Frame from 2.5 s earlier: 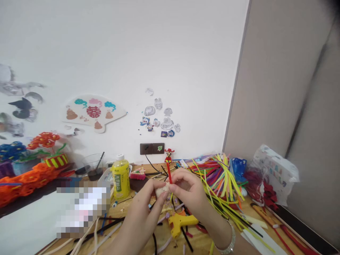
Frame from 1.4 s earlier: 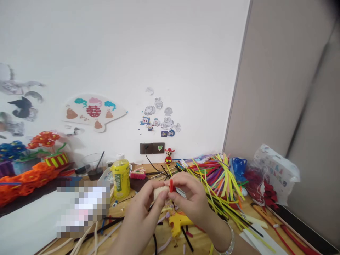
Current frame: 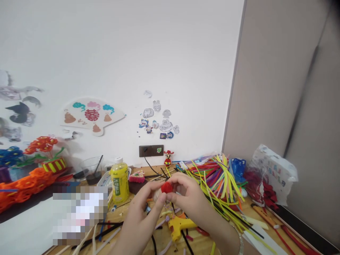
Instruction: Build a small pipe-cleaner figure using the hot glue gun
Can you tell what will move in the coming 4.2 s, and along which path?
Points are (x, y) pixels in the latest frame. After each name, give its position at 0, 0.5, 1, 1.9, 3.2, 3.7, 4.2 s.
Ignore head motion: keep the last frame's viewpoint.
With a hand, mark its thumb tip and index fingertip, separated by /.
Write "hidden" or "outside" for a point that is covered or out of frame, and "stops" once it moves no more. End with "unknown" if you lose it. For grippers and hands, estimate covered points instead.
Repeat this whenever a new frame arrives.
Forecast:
left hand: (165, 192)/(167, 188) (168, 191)/(165, 187) (165, 191)/(162, 185) (161, 195)/(163, 186) (166, 198)/(168, 186) (159, 197)/(165, 180) (159, 202)/(166, 182)

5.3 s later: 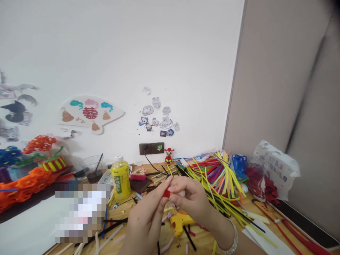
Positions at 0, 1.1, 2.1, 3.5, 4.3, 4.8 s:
red and cream pipe-cleaner figure: (171, 193) (169, 189) (169, 237) (169, 234) stops
left hand: (164, 200)/(170, 182) (165, 193)/(169, 185) (170, 228)/(174, 229) stops
right hand: (171, 199)/(172, 198) (169, 194)/(172, 184) (172, 227)/(171, 230) (178, 224)/(174, 234) (177, 225)/(174, 227) (178, 223)/(176, 225)

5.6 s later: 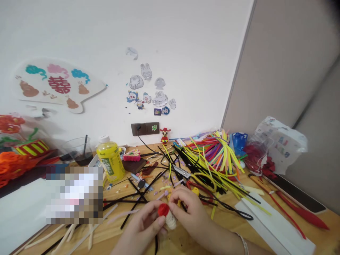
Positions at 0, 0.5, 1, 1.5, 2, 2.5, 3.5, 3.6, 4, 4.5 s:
red and cream pipe-cleaner figure: (167, 215) (167, 217) (156, 201) (149, 192) (150, 193) (147, 193) (153, 198) (152, 197) (147, 194) (151, 194)
yellow hot glue gun: (192, 193) (192, 193) (178, 198) (186, 172) (186, 172) (186, 175) (184, 175) (184, 174) (187, 171) (186, 173)
left hand: (168, 218)/(169, 213) (168, 217)/(170, 211) (157, 201)/(157, 196) (150, 193)/(150, 191) (151, 193)/(151, 189) (143, 193)/(147, 186) (150, 196)/(154, 191) (150, 195)/(154, 191) (151, 193)/(148, 192) (153, 195)/(153, 193)
right hand: (171, 205)/(171, 210) (169, 203)/(171, 209) (190, 199)/(179, 193) (185, 176)/(186, 174) (187, 172)/(187, 172) (187, 175)/(188, 174) (185, 173)/(185, 176) (186, 172)/(186, 175) (188, 168)/(190, 171) (189, 169)/(189, 176)

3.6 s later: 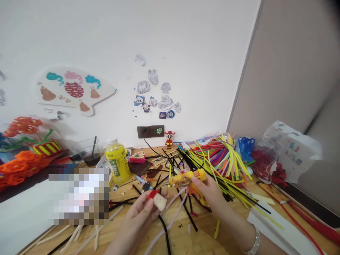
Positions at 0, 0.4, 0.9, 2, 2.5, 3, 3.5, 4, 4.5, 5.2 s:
red and cream pipe-cleaner figure: (157, 200) (152, 197) (157, 197) (160, 201) (161, 201) (161, 201) (159, 201) (162, 204) (167, 216) (173, 244)
yellow hot glue gun: (190, 178) (193, 174) (192, 177) (189, 183) (189, 183) (190, 182) (189, 183) (186, 188) (183, 193) (189, 193)
left hand: (156, 197)/(160, 193) (157, 196)/(153, 194) (158, 197)/(158, 195) (160, 202)/(161, 196) (161, 203)/(161, 198) (160, 203)/(161, 198) (160, 201)/(159, 197) (161, 205)/(163, 199) (164, 212)/(170, 204) (172, 232)/(182, 236)

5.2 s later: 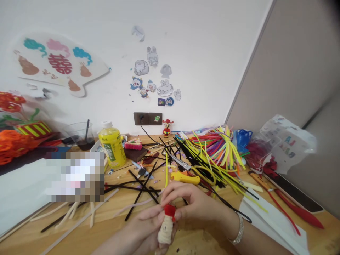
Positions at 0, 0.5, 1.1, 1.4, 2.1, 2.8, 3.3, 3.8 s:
red and cream pipe-cleaner figure: (167, 224) (167, 206) (168, 198) stops
left hand: (167, 214)/(176, 217) (168, 199)/(171, 203) (164, 202)/(162, 204) (160, 205)/(163, 202) (164, 203)/(167, 193) (164, 207)/(170, 198) (166, 207)/(168, 194) (168, 208)/(169, 195)
right hand: (173, 223)/(161, 208) (169, 206)/(161, 193) (168, 200)/(163, 188) (168, 202)/(164, 188) (168, 201)/(163, 188) (169, 204)/(161, 193) (171, 201)/(165, 190) (172, 203)/(167, 194)

